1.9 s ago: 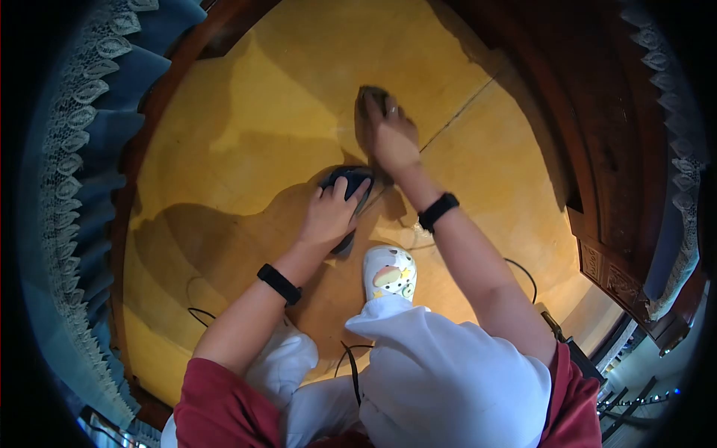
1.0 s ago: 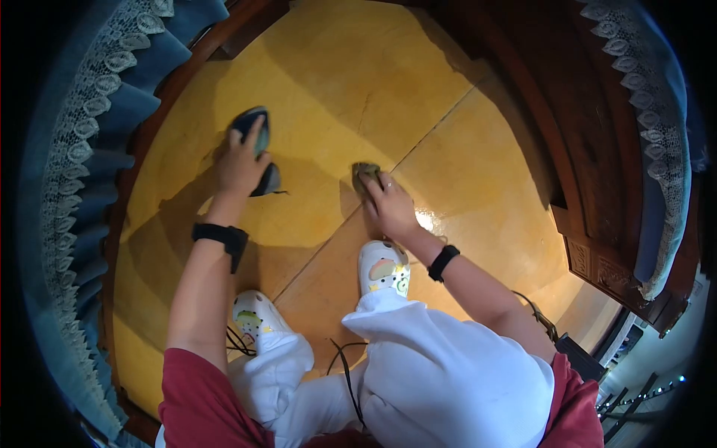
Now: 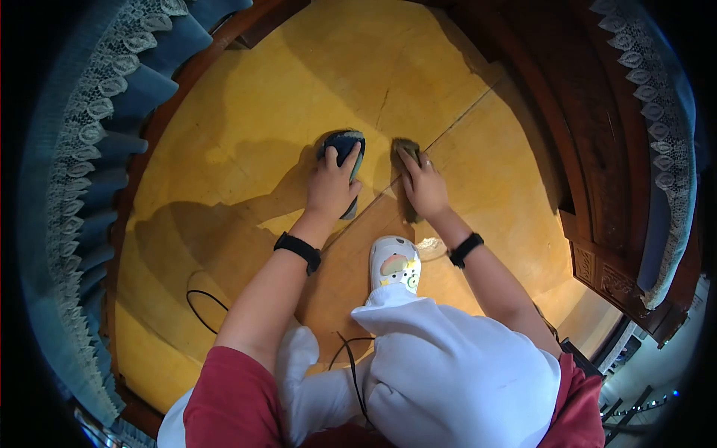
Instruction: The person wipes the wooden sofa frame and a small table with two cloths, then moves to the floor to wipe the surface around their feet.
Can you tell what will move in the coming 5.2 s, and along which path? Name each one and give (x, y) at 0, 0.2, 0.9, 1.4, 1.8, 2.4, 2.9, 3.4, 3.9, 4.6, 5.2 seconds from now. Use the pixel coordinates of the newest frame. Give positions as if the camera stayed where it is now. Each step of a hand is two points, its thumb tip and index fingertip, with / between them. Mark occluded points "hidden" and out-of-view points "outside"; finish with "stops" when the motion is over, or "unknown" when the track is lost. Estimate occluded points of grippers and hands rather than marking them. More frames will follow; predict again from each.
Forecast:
dark blue cloth: (343, 159) (344, 158) (346, 159) (362, 196) (361, 141) (362, 202) (341, 162) (314, 215) (290, 210) (193, 198) (254, 213)
olive green cloth: (407, 161) (412, 180) (373, 105) (380, 158) (396, 75) (381, 167) (393, 71) (371, 160) (345, 161) (280, 130) (322, 211)
left hand: (355, 184)/(356, 146) (355, 183)/(356, 146) (355, 187)/(361, 154) (364, 229)/(380, 201) (371, 168)/(379, 133) (368, 231)/(375, 207) (341, 186)/(355, 153) (317, 247)/(328, 211) (284, 232)/(311, 215) (205, 222)/(203, 187) (267, 239)/(267, 202)
right hand: (405, 176)/(401, 148) (409, 197)/(405, 170) (372, 116)/(366, 95) (386, 180)/(376, 154) (393, 83)/(387, 62) (382, 187)/(379, 164) (384, 72)/(385, 53) (351, 186)/(333, 161) (362, 172)/(335, 165) (291, 149)/(274, 137) (315, 242)/(299, 232)

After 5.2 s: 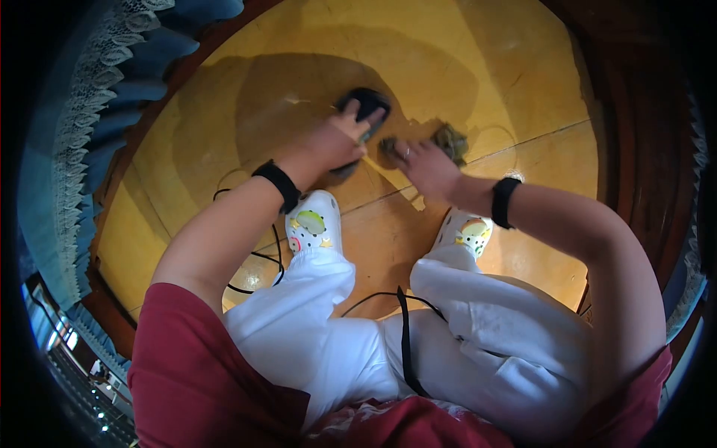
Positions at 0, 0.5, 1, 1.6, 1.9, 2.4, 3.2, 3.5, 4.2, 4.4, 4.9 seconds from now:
dark blue cloth: (361, 116) (367, 60) (384, 124) (383, 88) (375, 41) (389, 115) (353, 61) (337, 33) (398, 128) (405, 111) (440, 23)
olive green cloth: (432, 146) (416, 107) (444, 142) (420, 139) (412, 100) (423, 134) (396, 120) (379, 92) (434, 157) (457, 151) (493, 52)
left hand: (361, 149)/(381, 111) (369, 81)/(386, 54) (382, 148)/(401, 118) (382, 109)/(402, 86) (378, 61)/(394, 35) (386, 141)/(403, 113) (353, 82)/(371, 55) (348, 45)/(351, 18) (400, 154)/(413, 125) (406, 136)/(420, 107) (452, 36)/(454, 20)
right hand: (410, 173)/(398, 156) (413, 100)/(405, 86) (426, 161)/(412, 144) (417, 134)/(407, 114) (401, 81)/(396, 81) (424, 155)/(410, 137) (383, 101)/(372, 84) (364, 66)/(359, 51) (439, 172)/(417, 153) (451, 144)/(429, 130) (490, 38)/(489, 26)

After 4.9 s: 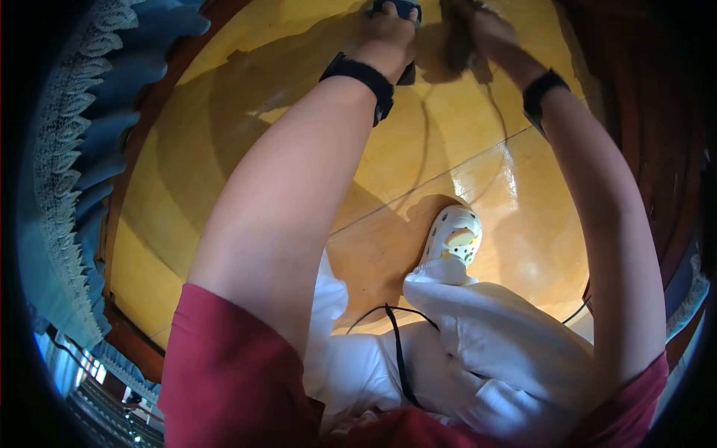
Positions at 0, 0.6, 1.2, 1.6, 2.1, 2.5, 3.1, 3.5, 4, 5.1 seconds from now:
dark blue cloth: (398, 16) (391, 55) (397, 76) outside (405, 29) (395, 123) (390, 157) (400, 99) (344, 105) (181, 182)
olive green cloth: (466, 38) (426, 125) (429, 141) (443, 60) (427, 102) (416, 186) (410, 196) (436, 158) (565, 195) (569, 335)
left hand: (413, 29)/(414, 9) (393, 83)/(408, 46) (402, 105)/(413, 72) (427, 10)/outside (415, 52)/(427, 25) (396, 152)/(420, 118) (381, 186)/(410, 157) (393, 132)/(421, 102) (319, 122)/(359, 111) (175, 204)/(194, 170)
right hand: (461, 23)/(459, 8) (427, 115)/(410, 82) (437, 132)/(424, 105) (448, 37)/(445, 26) (430, 83)/(428, 60) (417, 184)/(409, 155) (415, 209)/(405, 189) (437, 147)/(425, 135) (567, 208)/(560, 191) (574, 332)/(567, 324)

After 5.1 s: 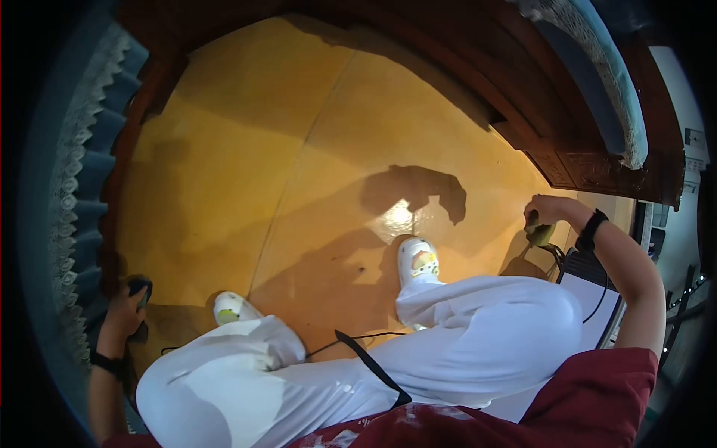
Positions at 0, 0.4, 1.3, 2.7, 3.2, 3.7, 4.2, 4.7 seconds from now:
dark blue cloth: (138, 298) (173, 255) (302, 191) (390, 138) (388, 140) (351, 134) (335, 142) (389, 152)
olive green cloth: (539, 228) (515, 208) (504, 188) (475, 188) (435, 173) (471, 158) (511, 182) (430, 152)
left hand: (140, 313)/(142, 289) (168, 280)/(176, 246) (290, 215)/(309, 187) (391, 161)/(400, 133) (386, 162)/(396, 138) (346, 160)/(362, 132) (344, 162)/(342, 137) (392, 175)/(401, 146)
right hand: (541, 220)/(527, 222) (510, 201)/(507, 200) (499, 167)/(502, 163) (455, 180)/(467, 160) (410, 165)/(415, 143) (469, 163)/(470, 151) (505, 180)/(515, 174) (413, 153)/(414, 132)

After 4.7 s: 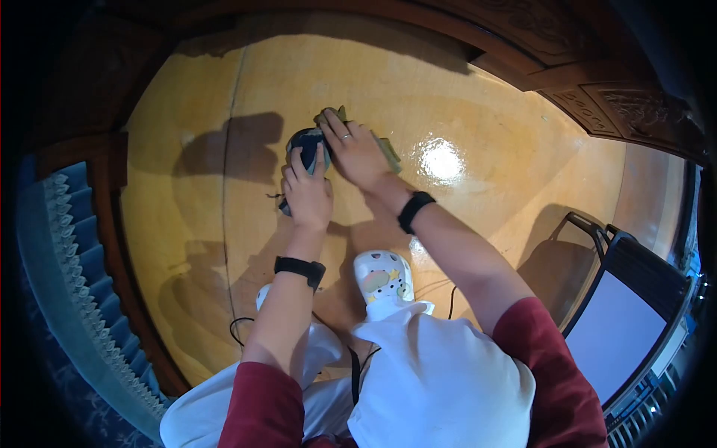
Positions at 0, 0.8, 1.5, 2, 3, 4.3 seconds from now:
dark blue cloth: (306, 157) (287, 163) (232, 171) (268, 166) (234, 173) (227, 198)
olive green cloth: (361, 139) (449, 114) (526, 135) (483, 153) (567, 190) (338, 27)
left hand: (321, 182)/(318, 145) (311, 184)/(292, 151) (243, 196)/(237, 164) (286, 189)/(272, 155) (249, 193)/(237, 164) (237, 226)/(233, 190)
right hand: (336, 149)/(326, 122) (426, 94)/(435, 70) (521, 142)/(522, 122) (468, 150)/(476, 129) (565, 193)/(569, 183) (335, 43)/(326, 24)

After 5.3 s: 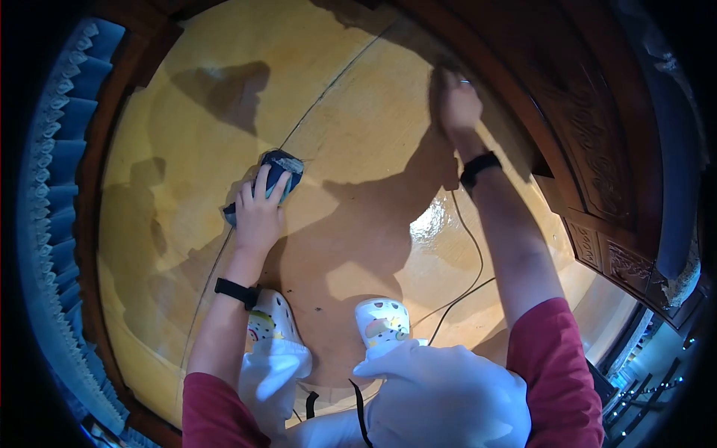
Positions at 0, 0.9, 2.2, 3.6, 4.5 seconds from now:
dark blue cloth: (273, 179) (318, 174) (379, 218) (308, 208) (330, 228)
olive green cloth: (450, 83) (369, 79) (479, 213) (366, 247) (367, 239)
left hand: (272, 207)/(285, 173) (316, 199)/(333, 167) (380, 248)/(392, 212) (326, 234)/(315, 197) (338, 251)/(336, 216)
right hand: (445, 86)/(444, 74) (373, 97)/(362, 81) (471, 238)/(477, 208) (361, 268)/(347, 241) (370, 266)/(361, 241)

